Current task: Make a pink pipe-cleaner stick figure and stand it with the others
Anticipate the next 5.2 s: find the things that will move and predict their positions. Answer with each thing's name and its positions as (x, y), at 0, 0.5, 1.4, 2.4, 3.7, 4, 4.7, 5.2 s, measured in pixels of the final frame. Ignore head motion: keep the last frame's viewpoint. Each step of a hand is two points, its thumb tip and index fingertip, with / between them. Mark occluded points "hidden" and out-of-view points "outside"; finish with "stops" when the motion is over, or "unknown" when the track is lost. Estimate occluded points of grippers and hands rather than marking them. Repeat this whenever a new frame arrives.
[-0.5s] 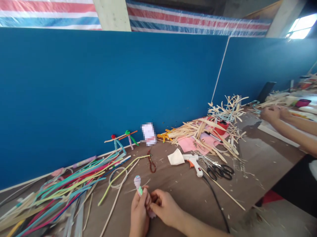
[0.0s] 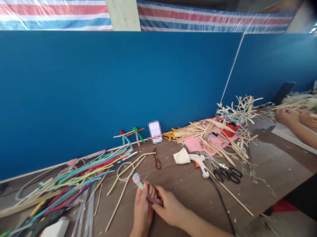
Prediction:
pink and green pipe-cleaner figure: (143, 188) (145, 185) (145, 181) (153, 186) (149, 192) (145, 194) (137, 196) (139, 198)
left hand: (147, 184)/(149, 185) (146, 185)/(148, 182) (147, 182)/(149, 179) (154, 185)/(158, 185) (149, 182)/(158, 190) (144, 183)/(155, 191) (132, 181)/(135, 198) (145, 184)/(142, 202)
right hand: (154, 205)/(151, 190) (154, 196)/(150, 191) (152, 193)/(154, 200) (153, 194)/(151, 197) (150, 197)/(149, 201) (149, 203)/(152, 213) (149, 209)/(153, 215) (152, 195)/(149, 191)

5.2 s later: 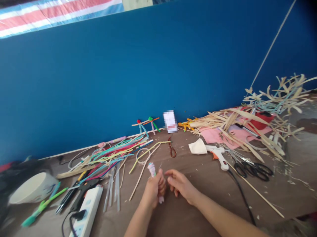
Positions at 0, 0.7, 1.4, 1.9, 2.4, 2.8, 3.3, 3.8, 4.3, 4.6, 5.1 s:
pink and green pipe-cleaner figure: (156, 180) (163, 174) (157, 171) (170, 167) (168, 167) (168, 167) (168, 167) (174, 162) (176, 161) (169, 166) (163, 169)
light blue pipe cleaner: hidden hidden hidden hidden hidden hidden hidden (144, 151) (154, 165) stops
left hand: (161, 169)/(158, 184) (164, 165)/(170, 164) (157, 169)/(160, 170) (137, 156)/(139, 158) (123, 147)/(124, 145) (119, 144)/(120, 145) (120, 144)/(118, 141) (145, 151)/(145, 147) (169, 161)/(173, 156) (168, 163)/(169, 159) (162, 163)/(164, 163)
right hand: (167, 180)/(165, 176) (168, 178)/(168, 170) (168, 178)/(166, 179) (173, 171)/(172, 176) (171, 172)/(170, 176) (171, 172)/(170, 177) (171, 172)/(169, 177) (178, 167)/(175, 171) (179, 166)/(177, 170) (174, 171)/(171, 174) (172, 171)/(173, 183)

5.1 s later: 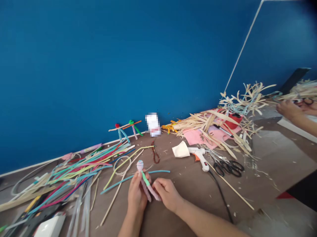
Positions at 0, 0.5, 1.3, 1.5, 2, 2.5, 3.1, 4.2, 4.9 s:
right hand: (154, 181)/(155, 194) (153, 182)/(157, 195) (154, 182)/(156, 194) (154, 181)/(156, 194) (174, 164)/(168, 166) (166, 166)/(163, 173) (165, 167)/(162, 174) stops

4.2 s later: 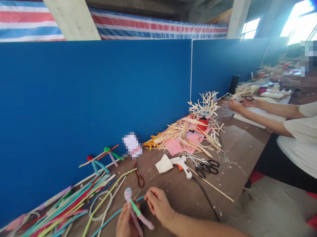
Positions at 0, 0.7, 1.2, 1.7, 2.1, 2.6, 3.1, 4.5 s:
pink and green pipe-cleaner figure: (134, 208) (134, 211) (134, 210) (125, 212) (127, 212) (131, 212) (136, 208) (134, 211)
light blue pipe cleaner: (115, 215) (115, 215) (115, 215) (115, 215) (109, 219) (131, 168) (175, 179) (164, 227)
left hand: (131, 204)/(133, 202) (131, 204)/(133, 203) (131, 204)/(133, 204) (118, 208)/(125, 204) (121, 206)/(129, 202) (126, 204)/(129, 203) (133, 203)/(136, 198) (132, 201)/(133, 202)
right hand: (147, 190)/(146, 200) (147, 191)/(146, 200) (147, 191)/(146, 200) (150, 186)/(148, 184) (144, 199)/(142, 197) (145, 191)/(141, 187) (150, 178)/(148, 177) (146, 190)/(145, 183)

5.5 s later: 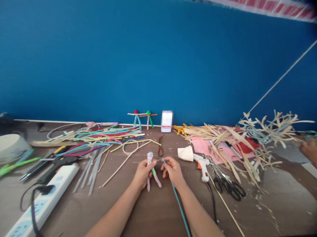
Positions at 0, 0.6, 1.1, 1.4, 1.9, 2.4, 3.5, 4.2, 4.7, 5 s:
pink and green pipe-cleaner figure: (152, 170) (151, 170) (151, 171) (152, 170) (152, 170) (153, 166) (154, 176) stops

